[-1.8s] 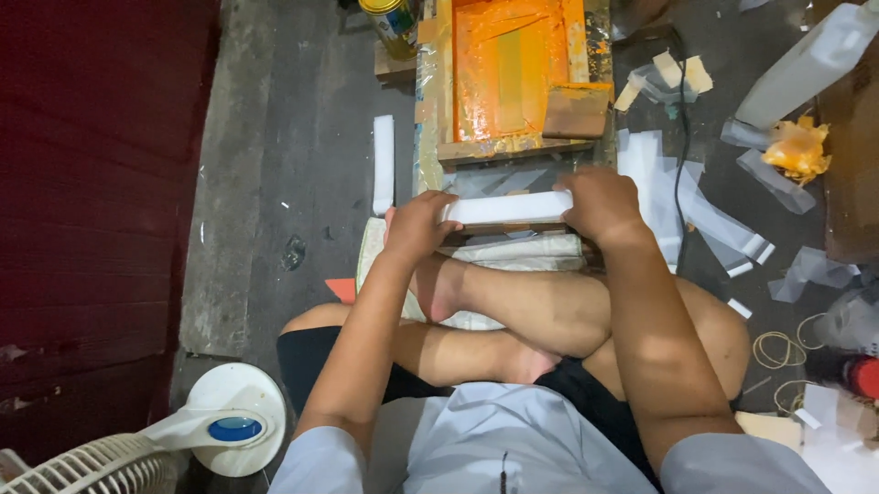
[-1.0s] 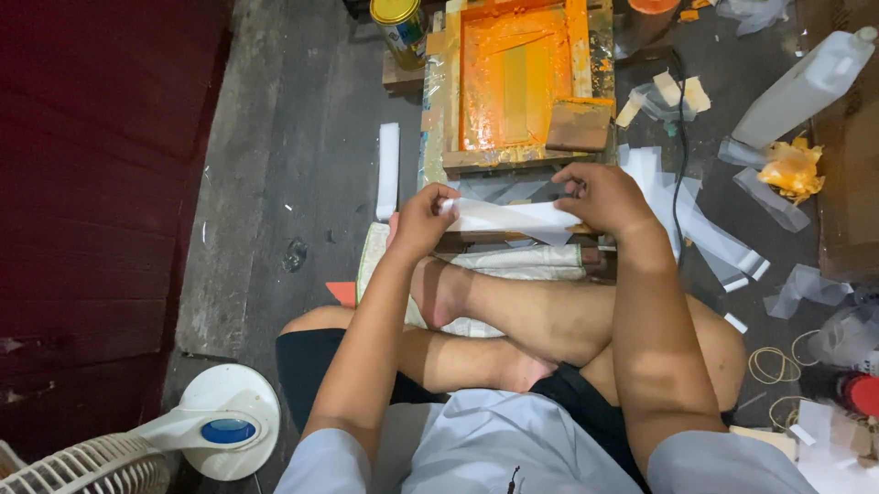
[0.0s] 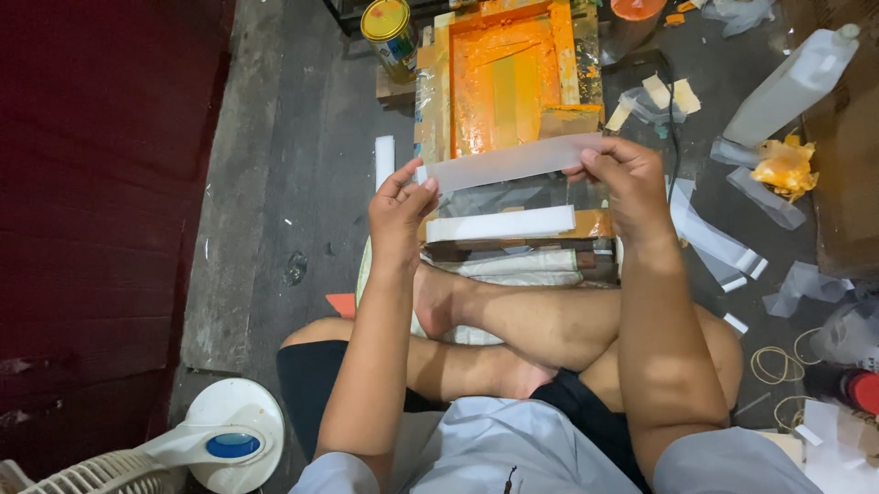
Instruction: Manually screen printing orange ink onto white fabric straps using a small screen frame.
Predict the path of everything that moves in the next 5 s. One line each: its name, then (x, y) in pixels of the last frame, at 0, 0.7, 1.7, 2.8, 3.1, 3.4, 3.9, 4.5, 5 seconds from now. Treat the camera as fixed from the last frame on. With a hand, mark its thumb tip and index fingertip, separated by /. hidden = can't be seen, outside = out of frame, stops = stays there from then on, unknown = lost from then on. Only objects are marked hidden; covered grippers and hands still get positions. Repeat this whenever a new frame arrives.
translucent white strap: (511, 162) (577, 189) (495, 175) (449, 198) (464, 187) (483, 178) (496, 180) (501, 178) (504, 181)
left hand: (432, 184)/(418, 163) (494, 203)/(483, 194) (420, 187)/(410, 182) (551, 182)/(545, 155) (528, 170)/(538, 151) (491, 164)/(500, 145) (429, 188)/(437, 171) (422, 200)/(423, 197) (424, 207)/(406, 194)
right hand: (586, 154)/(581, 148) (505, 194)/(501, 186) (561, 155)/(557, 148) (540, 177)/(546, 175) (558, 171)/(564, 168) (569, 168)/(573, 164) (582, 160)/(586, 153) (591, 161)/(586, 151) (582, 173)/(596, 136)

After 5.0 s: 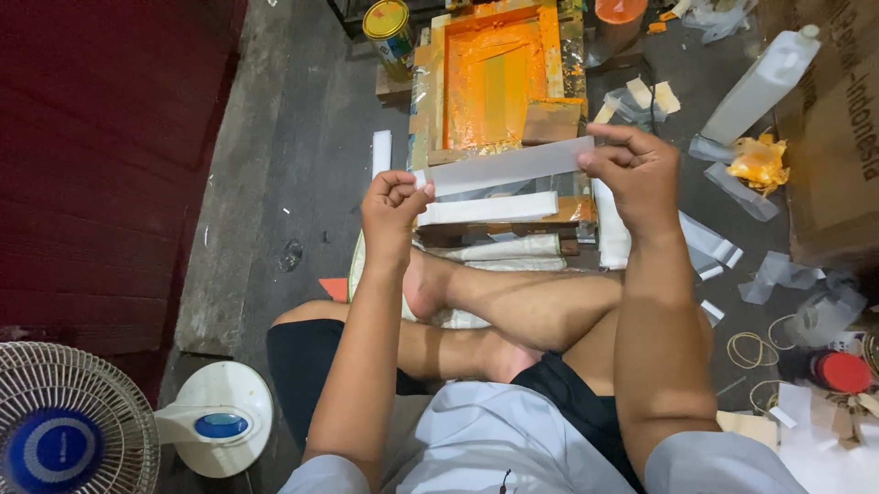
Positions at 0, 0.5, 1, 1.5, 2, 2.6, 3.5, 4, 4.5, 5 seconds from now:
translucent white strap: (505, 166) (534, 185) (501, 196) (460, 202) (428, 156) (437, 170) (485, 84) (490, 88) (490, 88) hidden
wooden screen frame with orange ink: (497, 84) (497, 84) (497, 84) (497, 84) (497, 84) (492, 70) (487, 27) (488, 31) (498, 76) (499, 87)
wooden squeegee: (552, 122) (552, 122) (552, 122) (552, 122) (552, 126) (544, 90) (553, 6) (546, 18) (550, 104) (551, 127)
left hand: (429, 189)/(413, 177) (459, 205)/(452, 189) (454, 216)/(447, 205) (442, 235)/(439, 225) (431, 219)/(425, 215) (419, 240)/(416, 231) (498, 155)/(491, 144) (493, 170)/(480, 154) (441, 166)/(413, 139) (443, 166)/(427, 147)
right hand: (579, 160)/(593, 126) (510, 193)/(508, 166) (509, 185)/(507, 175) (540, 163)/(528, 160) (533, 171)/(529, 110) (533, 134)/(536, 91) (530, 45)/(541, 14) (528, 61)/(538, 17) (540, 147)/(531, 89) (539, 169)/(527, 107)

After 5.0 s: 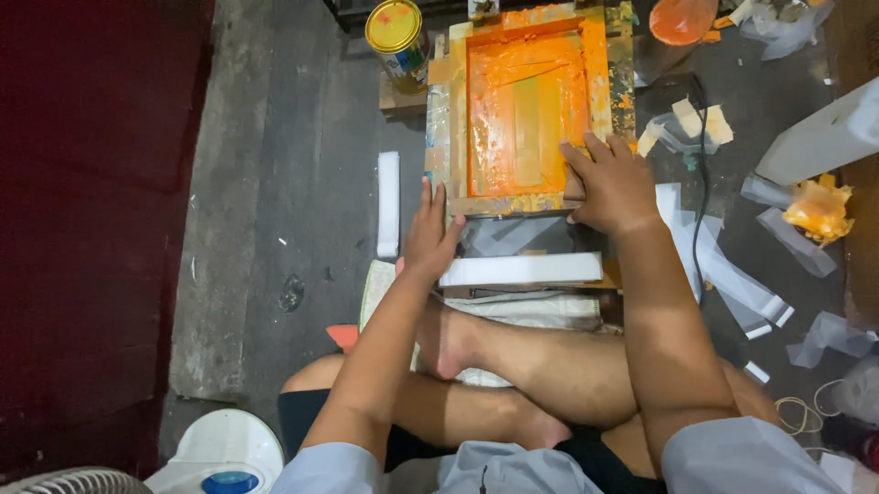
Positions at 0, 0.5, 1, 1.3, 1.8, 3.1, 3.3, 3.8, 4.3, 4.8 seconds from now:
wooden squeegee: (591, 173) (594, 178) (580, 184) (584, 159) (535, 104) (529, 102) (529, 114) (538, 164) (535, 93) (536, 176)
right hand: (573, 222)/(563, 145) (575, 220)/(560, 148) (576, 210)/(550, 171) (572, 177)/(570, 158) (525, 115)/(513, 93) (529, 117)/(508, 78) (533, 129)/(508, 98) (540, 157)/(528, 156) (522, 89)/(522, 91) (532, 186)/(526, 173)

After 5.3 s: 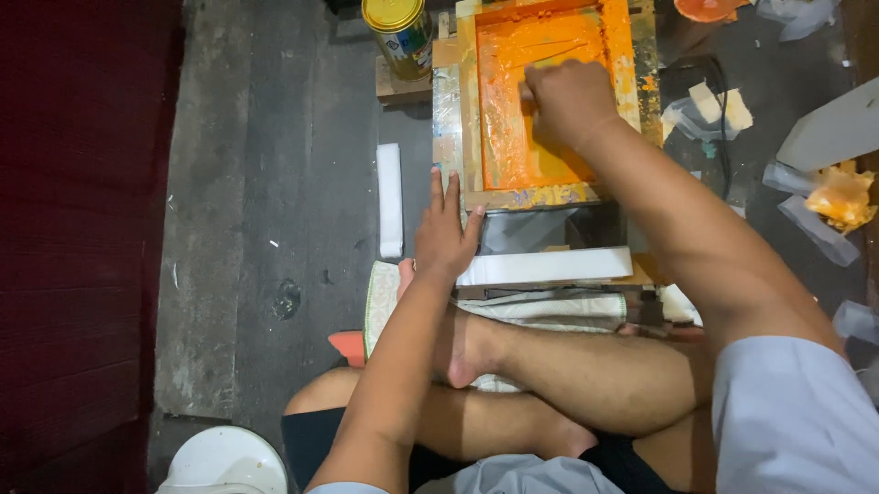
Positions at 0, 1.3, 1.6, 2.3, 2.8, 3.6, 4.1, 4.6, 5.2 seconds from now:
wooden squeegee: (555, 96) (554, 96) (556, 93) (567, 148) (549, 92) (553, 118) (553, 102) (559, 169) (557, 111)
right hand: (544, 106)/(538, 105) (535, 109)/(539, 93) (542, 113)/(533, 81) (553, 152)/(547, 147) (536, 107)/(526, 68) (541, 120)/(530, 111) (540, 118)/(533, 99) (544, 177)/(547, 174) (541, 129)/(531, 103)

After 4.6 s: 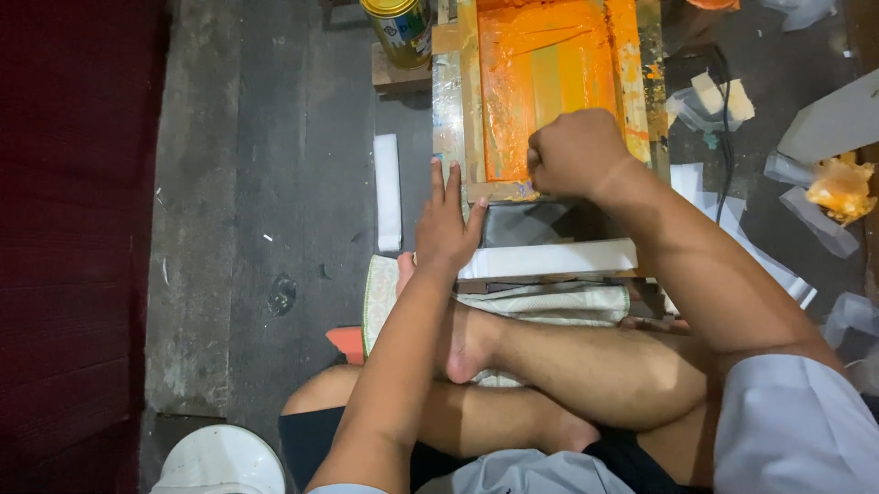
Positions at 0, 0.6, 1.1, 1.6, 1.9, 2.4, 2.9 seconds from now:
wooden screen frame with orange ink: (547, 89) (547, 89) (547, 89) (547, 89) (547, 89) (556, 62) (556, 65)
wooden squeegee: (562, 161) (558, 102) (633, 162) (627, 173) (627, 171) (673, 113) (670, 115)
left hand: (483, 199)/(455, 167) (482, 198)/(455, 166) (482, 201)/(453, 167) (479, 206)/(452, 172) (493, 225)/(454, 173) (490, 207)/(461, 183) (550, 231)/(552, 215)
right hand: (547, 169)/(549, 166) (542, 121)/(533, 93) (634, 185)/(610, 146) (603, 212)/(612, 149) (604, 200)/(608, 158) (630, 164)/(667, 117) (633, 165)/(671, 114)

